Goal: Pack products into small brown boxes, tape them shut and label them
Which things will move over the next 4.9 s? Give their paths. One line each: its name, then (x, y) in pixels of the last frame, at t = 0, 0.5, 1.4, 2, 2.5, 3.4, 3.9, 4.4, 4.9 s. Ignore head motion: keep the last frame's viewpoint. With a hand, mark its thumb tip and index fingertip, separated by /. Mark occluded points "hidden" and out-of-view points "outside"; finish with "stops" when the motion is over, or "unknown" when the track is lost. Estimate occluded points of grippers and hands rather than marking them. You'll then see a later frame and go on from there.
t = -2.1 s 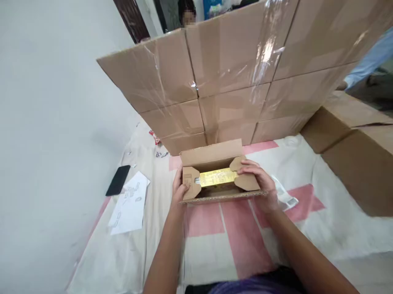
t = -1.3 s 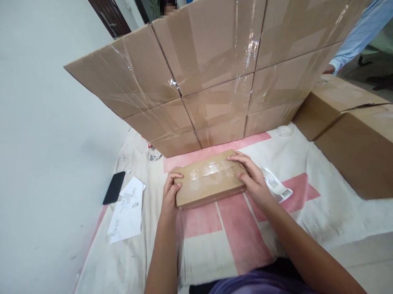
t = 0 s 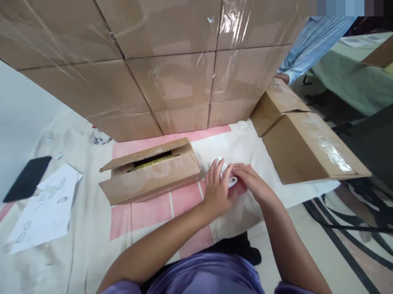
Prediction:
small brown box with yellow product: (152, 173) (152, 173) (152, 173) (152, 173) (152, 173) (152, 173) (152, 173) (152, 173) (159, 164)
strip of clear tape: hidden hidden hidden hidden hidden (241, 185) (207, 177) (154, 164) (58, 140)
left hand: (237, 189)/(232, 164) (237, 184)/(224, 159) (236, 183)/(223, 159) (235, 182)/(223, 159) (236, 181)/(223, 159) (234, 187)/(232, 176) (237, 195)/(240, 192) (163, 192)/(183, 182) (75, 147)/(70, 141)
right hand: (231, 169)/(229, 177) (225, 169)/(230, 179) (233, 182)/(238, 198) (233, 184)/(243, 200) (231, 185)/(242, 200) (234, 192)/(237, 193) (232, 192)/(233, 192) unknown

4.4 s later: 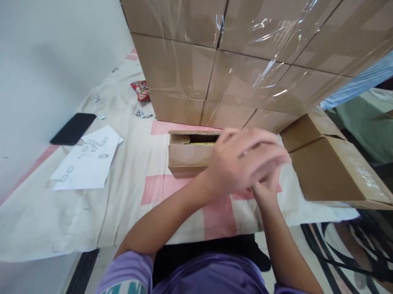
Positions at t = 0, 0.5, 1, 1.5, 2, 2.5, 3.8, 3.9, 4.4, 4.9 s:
small brown box with yellow product: (193, 154) (204, 148) (207, 145) (206, 145) (205, 145) (209, 142) (214, 141) (216, 140) (218, 141) (219, 143)
strip of clear tape: (226, 143) (179, 98) (196, 139) (194, 140) (192, 139) (192, 139) hidden hidden hidden hidden
white paper sheet with labels: (88, 161) (88, 161) (88, 161) (88, 161) (88, 161) (88, 161) (91, 162) (92, 161) (96, 159) (98, 161)
left hand: (287, 157)/(284, 158) (184, 108)/(180, 102) (199, 131)/(193, 105) (194, 138)/(194, 114) (191, 120)/(189, 127) (169, 112)/(168, 114) (97, 147)/(100, 140) (98, 147)/(99, 142) (86, 151)/(92, 145) (90, 155)/(89, 150)

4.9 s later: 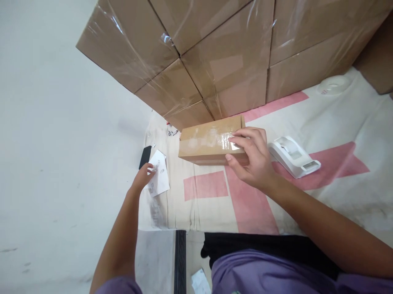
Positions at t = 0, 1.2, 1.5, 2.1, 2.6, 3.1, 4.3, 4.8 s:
small brown box with yellow product: (212, 141) (212, 143) (213, 143) (214, 143) (214, 144) (214, 144) (203, 140) (205, 144)
small white label: hidden hidden hidden hidden (205, 174) (215, 172) hidden (221, 166)
white paper sheet with labels: (159, 175) (163, 180) stops
left hand: (154, 172)/(153, 169) (157, 177)/(159, 174) (158, 177)/(159, 177) (156, 175)/(156, 177) (196, 180)/(186, 168) (204, 179)/(194, 168) (183, 129)/(179, 126) (185, 131)/(180, 127)
right hand: (229, 155)/(228, 143) (224, 163)/(224, 155) (224, 162)/(224, 153) (226, 162)/(224, 152) (214, 189)/(211, 175) (224, 177)/(221, 180) (227, 158)/(229, 160) (223, 162)/(223, 148)

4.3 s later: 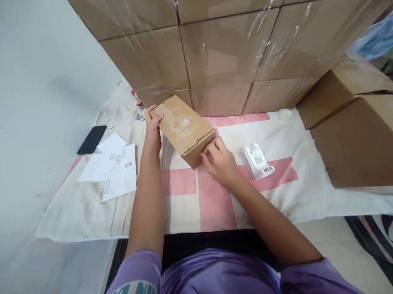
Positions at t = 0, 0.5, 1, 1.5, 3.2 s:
left hand: (161, 112)/(155, 108) (163, 116)/(157, 109) (162, 114)/(158, 111) (161, 116)/(156, 111) (153, 122)/(161, 129)
right hand: (204, 154)/(206, 156) (200, 157)/(202, 144) (192, 166)/(203, 137) (201, 157)/(201, 141) (192, 164)/(220, 127)

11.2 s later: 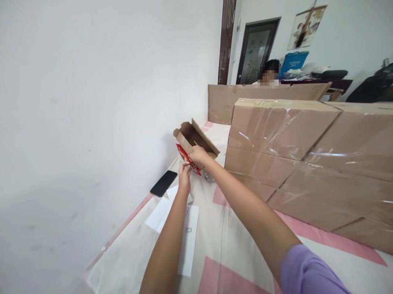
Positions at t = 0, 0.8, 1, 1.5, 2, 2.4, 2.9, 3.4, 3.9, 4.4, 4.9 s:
small brown cardboard box: (196, 142) (248, 218) (278, 262) (291, 272) outside outside outside outside outside outside outside
red snack bag: (187, 159) outside outside outside outside outside outside hidden hidden hidden hidden
left hand: (189, 164)/(191, 162) outside outside unknown

